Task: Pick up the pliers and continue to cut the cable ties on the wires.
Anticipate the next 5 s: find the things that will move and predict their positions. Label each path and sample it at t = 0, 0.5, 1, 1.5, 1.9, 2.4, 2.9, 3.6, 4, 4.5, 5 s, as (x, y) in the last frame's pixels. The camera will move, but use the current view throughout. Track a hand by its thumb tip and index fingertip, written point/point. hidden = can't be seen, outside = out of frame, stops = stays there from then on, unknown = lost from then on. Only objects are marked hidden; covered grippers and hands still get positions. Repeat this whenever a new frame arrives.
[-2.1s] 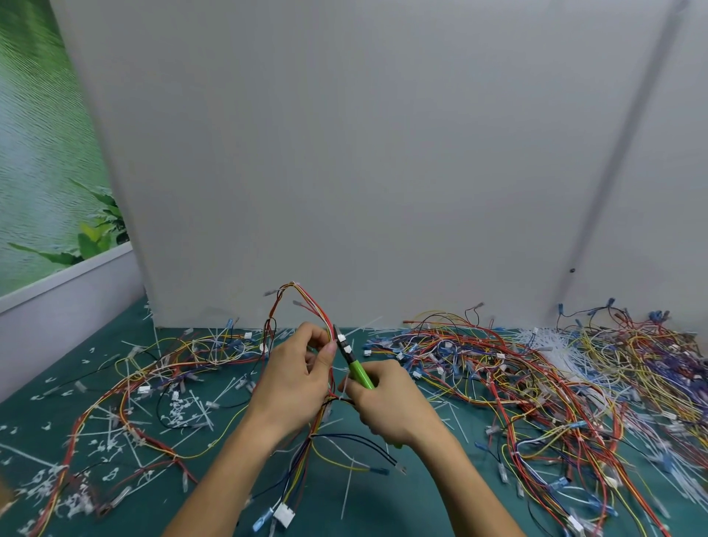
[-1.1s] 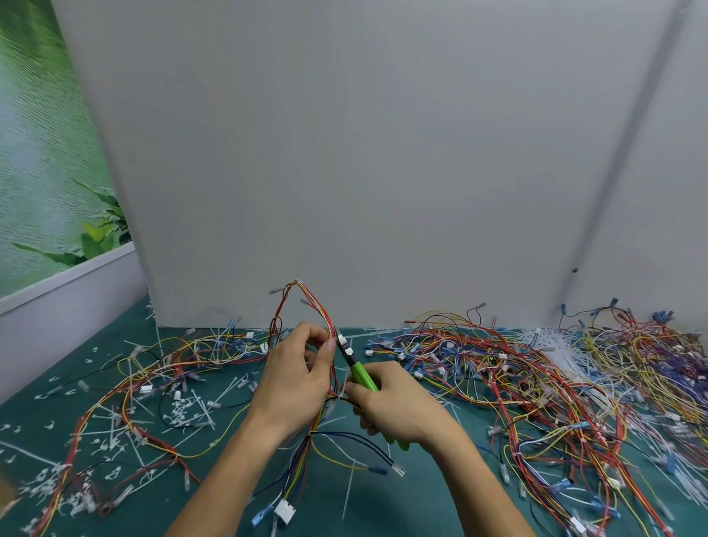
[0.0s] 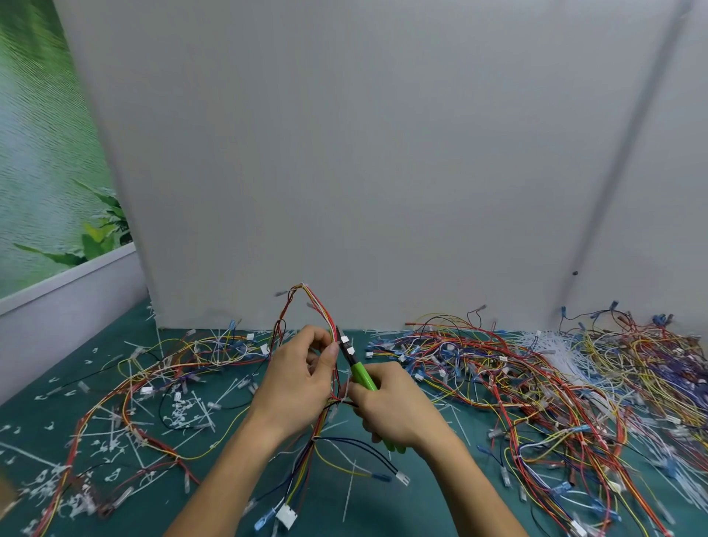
green-handled cutting pliers: (362, 374) (364, 373) (360, 375) (369, 369) (383, 346) (383, 342) (400, 339) (373, 352) (374, 352) (371, 361) (385, 346)
multicolored wire harness: (334, 362) (331, 360) (330, 360) (334, 360) (342, 361) (349, 361) (346, 361) (351, 361) stops
left hand: (336, 344)/(337, 351) (331, 339)/(332, 346) (331, 339)/(332, 345) (332, 339)/(333, 345) (341, 346)/(344, 349) (336, 344)/(343, 359) (336, 360)/(342, 365) (340, 356)/(350, 359) (347, 358)/(360, 363) (346, 368)/(359, 373) (336, 355)/(345, 362)
right hand: (353, 384)/(355, 400) (347, 381)/(350, 396) (345, 378)/(354, 400) (353, 367)/(355, 391) (344, 355)/(357, 353) (347, 362)/(352, 352) (367, 341)/(372, 334) (346, 360)/(355, 354) (351, 361)/(356, 358) (355, 378)/(350, 363) (358, 350)/(360, 347)

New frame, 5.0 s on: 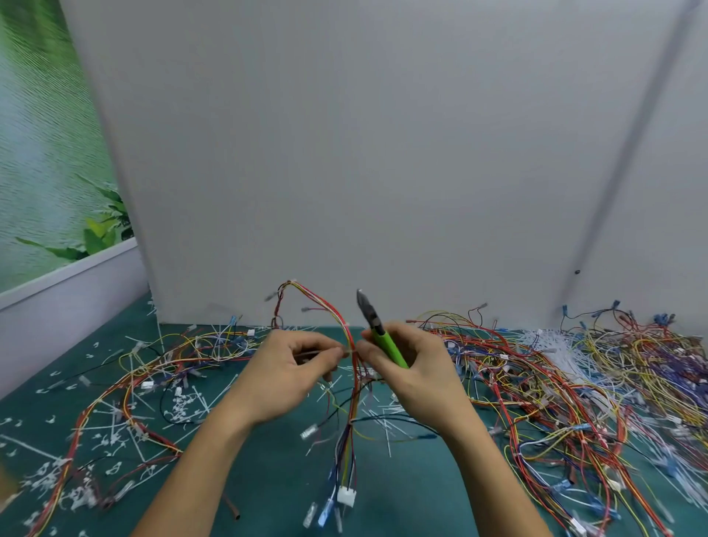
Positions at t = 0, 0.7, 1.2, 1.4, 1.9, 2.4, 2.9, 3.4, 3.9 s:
green-handled cutting pliers: (386, 342) (393, 328) (407, 321) (387, 334) (382, 339) (381, 343) (383, 343) (396, 338) (385, 345)
multicolored wire harness: (355, 358) (311, 337) (329, 339) (341, 345) (359, 347) (363, 351) (366, 353) (373, 348) (361, 351)
left hand: (337, 351)/(347, 358) (302, 316)/(320, 317) (317, 325)/(327, 325) (328, 336)/(339, 338) (327, 318)/(361, 341) (333, 316)/(378, 334) (338, 323)/(373, 337) (301, 316)/(321, 333) (357, 336)/(367, 344)
right hand: (360, 346)/(362, 343) (366, 327)/(357, 333) (382, 359)/(375, 333) (373, 363)/(360, 346) (361, 354)/(363, 348) (358, 350)/(369, 337) (366, 348)/(372, 341) (369, 343)/(375, 338) (359, 349)/(360, 341)

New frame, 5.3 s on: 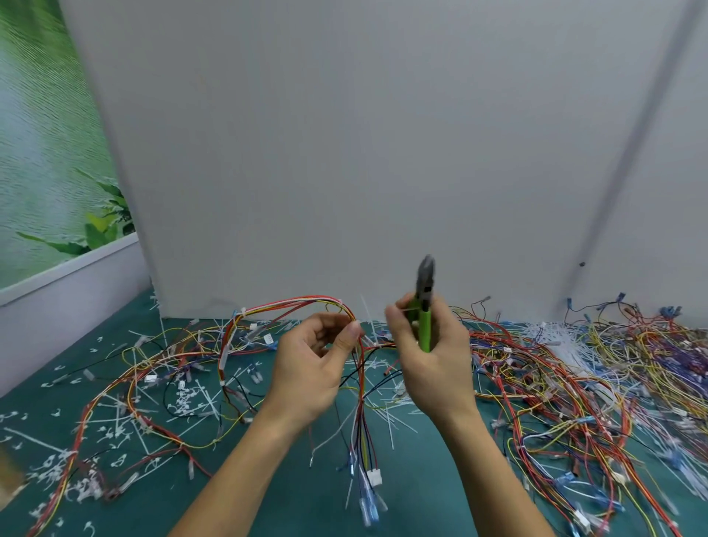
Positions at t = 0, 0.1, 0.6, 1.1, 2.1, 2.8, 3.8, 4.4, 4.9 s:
green-handled cutting pliers: (425, 316) (444, 313) (369, 348) (363, 346) (371, 347) (365, 348) (364, 350) (364, 352) (388, 337)
multicolored wire harness: (358, 338) (350, 335) (321, 320) (330, 319) (342, 327) stops
left hand: (357, 326)/(354, 322) (347, 319)/(344, 317) (312, 300)/(309, 297) (325, 307)/(320, 303) (337, 320)/(339, 314) (331, 315)/(333, 312) stops
right hand: (387, 308)/(393, 318) (412, 298)/(416, 308) (352, 352)/(368, 361) (346, 345)/(358, 362) (353, 353)/(368, 368) (345, 346)/(366, 373) (345, 347)/(364, 378) (344, 349)/(357, 374) (365, 337)/(369, 361)

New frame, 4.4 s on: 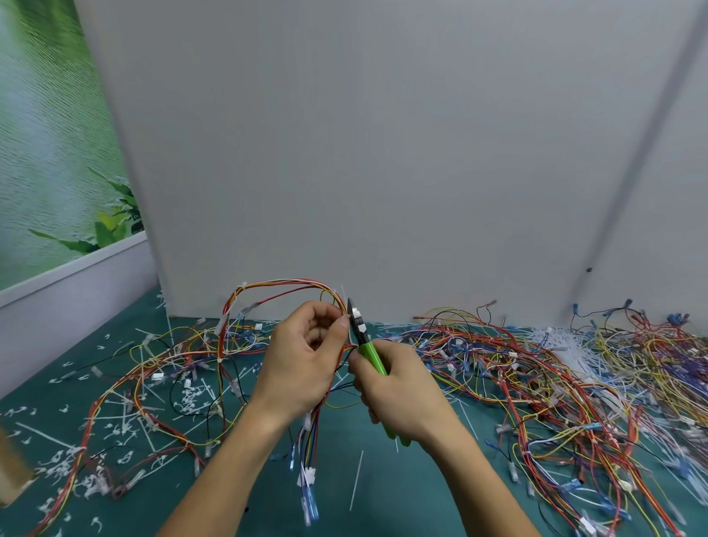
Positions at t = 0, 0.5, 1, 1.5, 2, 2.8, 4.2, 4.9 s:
green-handled cutting pliers: (372, 354) (396, 339) (374, 353) (372, 353) (385, 349) (446, 310) (404, 350) (421, 341)
multicolored wire harness: (344, 328) (345, 327) (342, 327) (342, 327) (341, 325) (339, 331) (360, 355) (360, 355)
left hand: (345, 318)/(345, 317) (343, 316)/(344, 316) (341, 314)/(341, 316) (341, 314)/(341, 314) (343, 310)/(343, 310) (341, 314)/(353, 325) (350, 371)/(362, 352) (376, 362)/(368, 353)
right hand: (352, 351)/(365, 376) (373, 339)/(376, 363) (352, 349)/(371, 378) (350, 347)/(369, 378) (354, 342)/(368, 365) (411, 303)/(408, 322) (394, 370)/(378, 363) (393, 352)/(396, 351)

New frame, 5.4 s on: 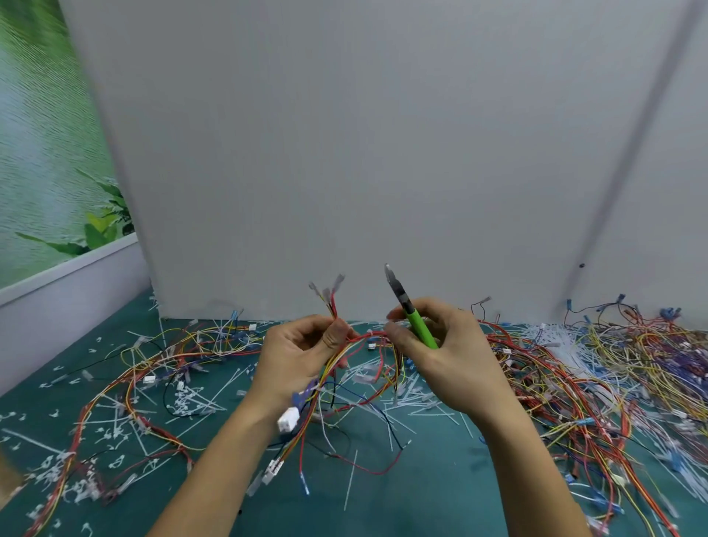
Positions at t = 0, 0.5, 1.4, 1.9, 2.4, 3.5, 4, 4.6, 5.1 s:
green-handled cutting pliers: (418, 322) (377, 344) (375, 346) (367, 348) (359, 353) (359, 356) (361, 356) (362, 357) (371, 353)
multicolored wire harness: (348, 343) (319, 333) (323, 335) (320, 335) (327, 340) (329, 347) stops
left hand: (344, 321)/(354, 332) (311, 297)/(331, 301) (317, 296)/(336, 303) (320, 308)/(331, 311) (325, 315)/(333, 320) (329, 320)/(335, 330) (330, 318)/(338, 324) (336, 322)/(339, 332) (332, 320)/(340, 323)
right hand: (385, 326)/(390, 320) (353, 350)/(362, 328) (352, 349)/(358, 331) (342, 349)/(345, 362) (332, 345)/(359, 383) (343, 361)/(363, 388) (342, 351)/(363, 387) (342, 360)/(364, 386) (339, 343)/(350, 374)

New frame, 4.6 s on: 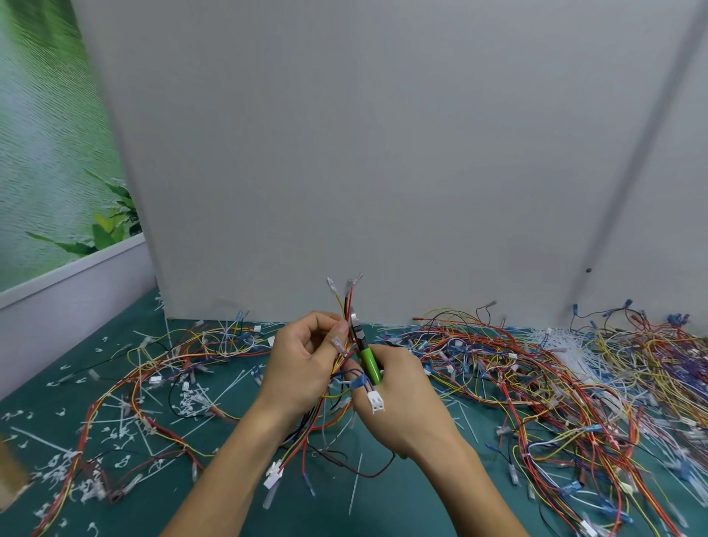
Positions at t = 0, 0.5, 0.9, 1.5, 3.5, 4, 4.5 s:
green-handled cutting pliers: (370, 361) (378, 357) (362, 358) (362, 368) (432, 343) (443, 375) (439, 378)
multicolored wire harness: (342, 352) (340, 350) (330, 348) (336, 351) (352, 335) (411, 365) (408, 375)
left hand: (343, 325)/(346, 335) (339, 323)/(347, 326) (327, 314)/(337, 320) (334, 320)/(341, 328) (335, 332)/(339, 334) (374, 409)/(398, 369) (408, 401)/(414, 389)
right hand: (349, 363)/(371, 390) (346, 347)/(357, 377) (342, 358)/(355, 384) (349, 373)/(356, 389) (406, 342)/(398, 337) (422, 352)/(431, 344) (419, 341)/(420, 341)

